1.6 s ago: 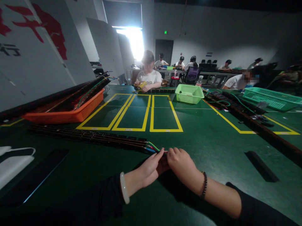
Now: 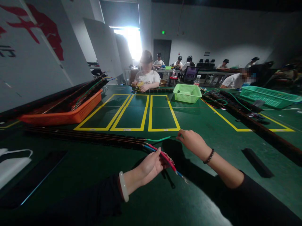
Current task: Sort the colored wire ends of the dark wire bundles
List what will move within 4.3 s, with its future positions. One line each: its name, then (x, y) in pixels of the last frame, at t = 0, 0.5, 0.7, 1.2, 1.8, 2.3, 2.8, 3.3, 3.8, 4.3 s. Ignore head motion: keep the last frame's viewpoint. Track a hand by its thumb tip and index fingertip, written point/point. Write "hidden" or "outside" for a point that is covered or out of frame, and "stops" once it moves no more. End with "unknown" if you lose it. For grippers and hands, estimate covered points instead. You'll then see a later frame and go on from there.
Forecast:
left hand: (162, 148)/(166, 154) (161, 149)/(165, 155) (161, 148)/(166, 156) (162, 149)/(166, 154) (160, 150)/(162, 155) (162, 150)/(164, 154) (163, 150)/(167, 152) (170, 156)/(170, 162) stops
right hand: (178, 138)/(180, 137) (176, 137)/(178, 136) (173, 141)/(178, 140) (171, 162)/(176, 164) (175, 140)/(177, 141) (172, 148)/(176, 146) (179, 167)/(167, 159) (182, 150)/(169, 151) (176, 137)/(173, 136) (166, 152)/(166, 142)

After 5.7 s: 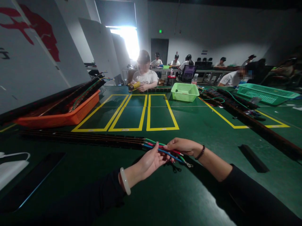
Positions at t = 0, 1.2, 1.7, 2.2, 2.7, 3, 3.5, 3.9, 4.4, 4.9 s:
left hand: (160, 143)/(167, 149) (161, 145)/(165, 150) (160, 143)/(168, 149) (160, 143)/(169, 148) (162, 144)/(166, 148) (162, 146)/(164, 149) (164, 149)/(163, 149) (161, 148)/(164, 150) (162, 147)/(167, 146) (163, 146)/(168, 146)
right hand: (164, 147)/(167, 156) (169, 153)/(167, 154) (161, 147)/(167, 151) (163, 148)/(166, 150) (165, 150)/(166, 150) (163, 155)/(161, 152) (163, 161)/(159, 152) (166, 149)/(170, 151) (164, 152)/(172, 162) (164, 154)/(166, 159)

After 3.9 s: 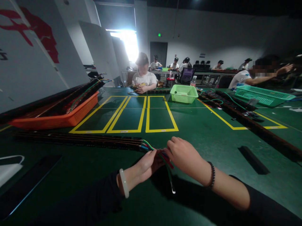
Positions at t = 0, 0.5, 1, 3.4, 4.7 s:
right hand: (165, 151)/(169, 153) (164, 154)/(172, 165) (163, 156)/(166, 161) (170, 143)/(166, 136) (171, 151)/(166, 147)

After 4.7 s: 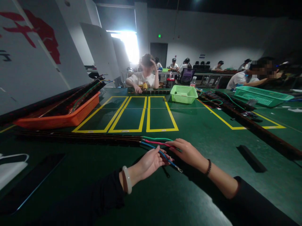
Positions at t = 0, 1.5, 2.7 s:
left hand: (160, 146)/(166, 151) (162, 147)/(168, 151) (167, 151)/(169, 157)
right hand: (171, 149)/(166, 146) (177, 150)/(171, 148) (168, 143)/(170, 143)

